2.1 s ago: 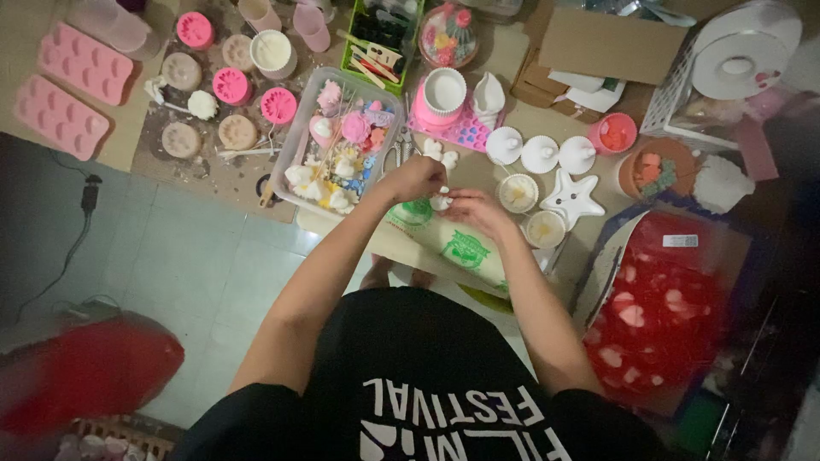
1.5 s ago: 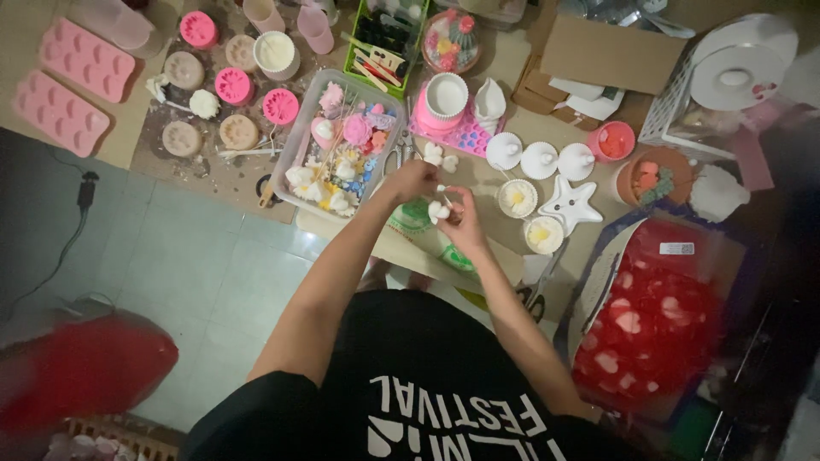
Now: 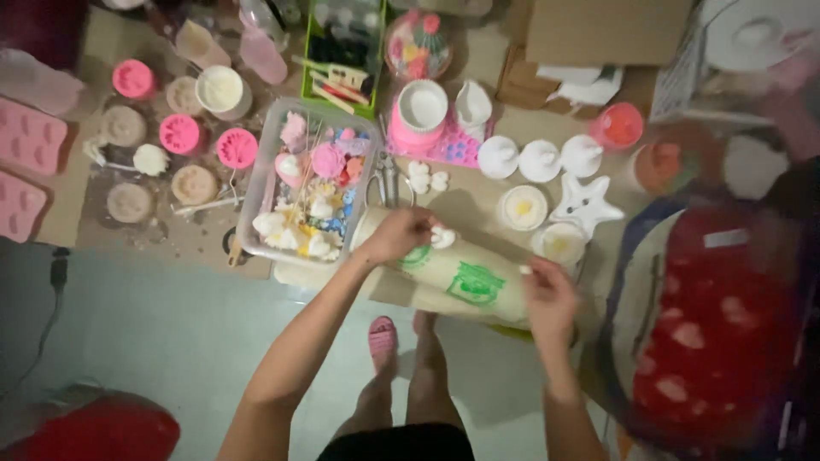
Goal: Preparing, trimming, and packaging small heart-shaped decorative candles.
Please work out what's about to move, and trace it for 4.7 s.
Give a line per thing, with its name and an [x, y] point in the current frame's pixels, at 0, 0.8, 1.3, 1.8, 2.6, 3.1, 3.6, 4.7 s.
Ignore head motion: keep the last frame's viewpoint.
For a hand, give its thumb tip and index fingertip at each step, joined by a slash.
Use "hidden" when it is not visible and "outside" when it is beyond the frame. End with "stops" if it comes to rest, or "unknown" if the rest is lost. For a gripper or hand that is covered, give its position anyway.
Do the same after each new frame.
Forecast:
white heart-shaped candle: [442, 237] [451, 230] [451, 229] [487, 216] [223, 198] [138, 204] [371, 261] [423, 321]
long wooden skewer: hidden [312, 173] [312, 173] [312, 173] hidden hidden outside outside
left hand: [434, 239]/[439, 231] [443, 237]/[448, 222] [439, 236]/[449, 221] [435, 237]/[444, 204] [211, 209]/[234, 185] [131, 242]/[139, 153] [360, 322]/[365, 171] [421, 385]/[428, 237]
right hand: [530, 277]/[535, 265] [564, 319]/[577, 316] [463, 244]/[461, 218] [486, 233]/[492, 224] [323, 186]/[307, 173] [341, 114]/[337, 103] [684, 360]/[771, 364] [669, 417]/[791, 443]

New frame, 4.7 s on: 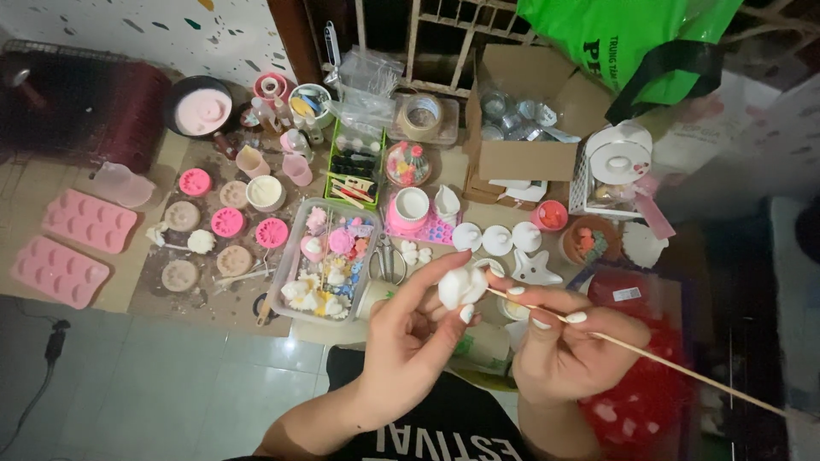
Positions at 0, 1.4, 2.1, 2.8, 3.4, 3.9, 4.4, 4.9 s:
white heart-shaped candle: [461, 287] [455, 284] [478, 270] [462, 274] [449, 277] [276, 247] [336, 243] [371, 293]
long wooden skewer: [634, 350] [561, 246] [508, 265] [574, 250] [405, 256] [357, 258] hidden hidden
left hand: [461, 313]/[462, 255] [452, 312]/[449, 256] [459, 307]/[473, 277] [465, 298]/[461, 246] [446, 299]/[452, 251] [232, 254]/[267, 223] [327, 244]/[334, 227] [357, 287]/[370, 280]
right hand: [545, 307]/[581, 312] [517, 286]/[516, 277] [494, 286]/[501, 275] [500, 286]/[507, 274] [473, 240]/[475, 227] [369, 260]/[370, 258] [486, 265]/[486, 263] [435, 303]/[443, 306]

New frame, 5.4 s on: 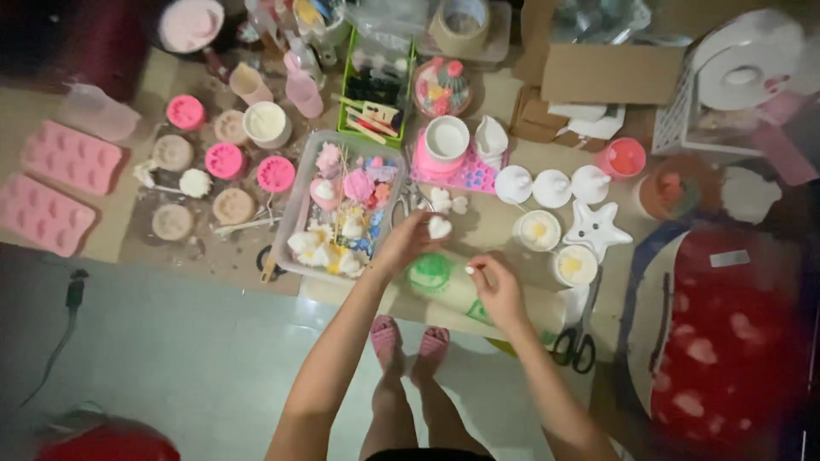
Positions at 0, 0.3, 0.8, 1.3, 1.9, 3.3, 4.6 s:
white heart-shaped candle: [439, 227] [460, 229] [462, 249] [462, 256] [462, 253] [464, 260] [464, 248]
large black-handled scissors: [579, 330] [579, 330] [579, 330] [579, 330] [579, 330] hidden [497, 319]
left hand: [423, 211]/[444, 216] [445, 197]/[468, 220] [456, 210]/[474, 244] [450, 269]/[477, 219] [462, 262]/[465, 248] [462, 264]/[464, 256] [460, 252]/[463, 242]
right hand: [472, 270]/[474, 266] [473, 260]/[476, 256] [481, 243]/[484, 242] [479, 238]/[481, 238] [483, 253]/[484, 247] unknown

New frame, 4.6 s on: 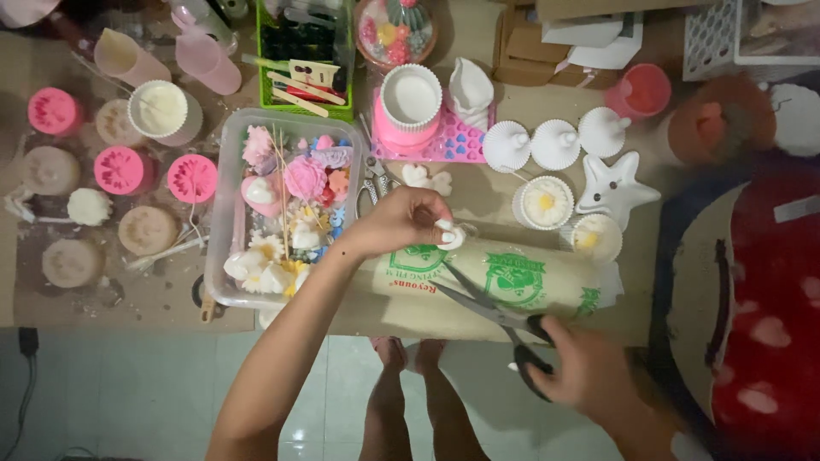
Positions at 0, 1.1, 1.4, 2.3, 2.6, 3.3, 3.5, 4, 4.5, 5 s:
white heart-shaped candle: [450, 234] [688, 446] outside outside hidden hidden hidden outside outside hidden
large black-handled scissors: [506, 320] [602, 315] outside stops
left hand: [445, 241]/[447, 227] [667, 444]/[664, 426] outside unknown
right hand: [528, 366]/[537, 325] [583, 332]/[599, 343] outside/[816, 455] outside unknown

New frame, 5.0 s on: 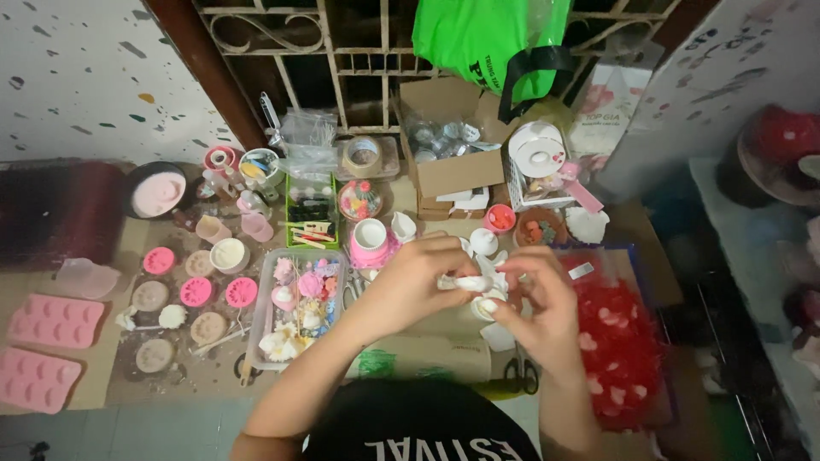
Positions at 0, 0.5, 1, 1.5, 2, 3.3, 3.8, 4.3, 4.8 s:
white heart-shaped candle: [473, 283] [486, 271] [471, 273] [480, 263] [484, 283] [490, 300] [477, 317] [398, 296] hidden
left hand: [468, 297]/[466, 278] [476, 283]/[478, 260] [470, 282]/[480, 261] [471, 284]/[481, 254] [477, 292]/[486, 269] [480, 302]/[488, 288] [460, 318]/[476, 296] [397, 306]/[397, 290] [290, 299]/[280, 294]
right hand: [502, 294]/[506, 269] [490, 288]/[502, 270] [479, 275]/[493, 256] [488, 255]/[490, 250] [495, 252]/[490, 245] [497, 277]/[503, 274] [475, 299]/[460, 284] [432, 321]/[424, 325] [501, 363]/[513, 364]

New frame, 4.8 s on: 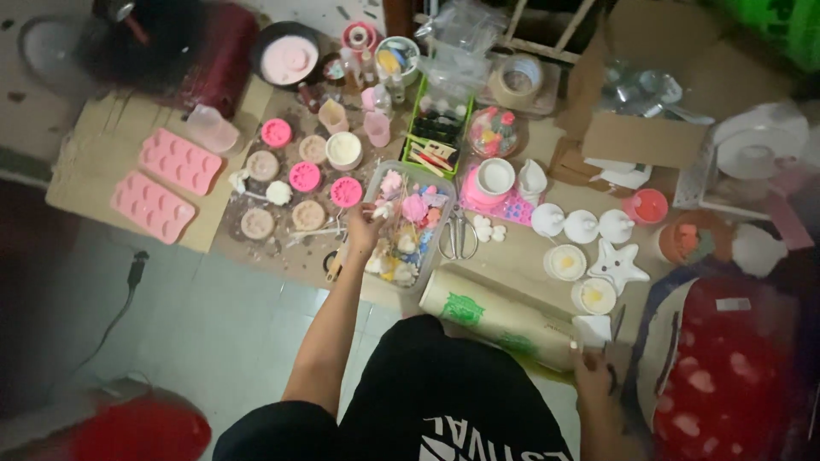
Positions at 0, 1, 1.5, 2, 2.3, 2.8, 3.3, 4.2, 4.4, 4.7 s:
white heart-shaped candle: [483, 232] [483, 232] [483, 232] [480, 217] [476, 215] [525, 259] [532, 288] stops
roll of plastic wrap with green print: [497, 323] [491, 304] [491, 307] [491, 297] [484, 290] [485, 300] [493, 298] stops
left hand: [385, 216]/[375, 208] [501, 316]/[508, 291] [507, 295]/[510, 291] [513, 304]/[514, 300] [511, 309]/[511, 306] [518, 301]/[519, 302] [533, 271]/[531, 271] [515, 267]/[510, 262] [514, 272]/[511, 268] [518, 276]/[519, 266]
right hand: [575, 347]/[586, 351] [561, 316]/[555, 318] [558, 308]/[554, 313] [475, 232]/[481, 212] [469, 225]/[479, 212] [523, 259]/[518, 252] [539, 290]/[528, 277] [523, 298]/[526, 267] [522, 297]/[517, 275] [523, 293]/[519, 281]

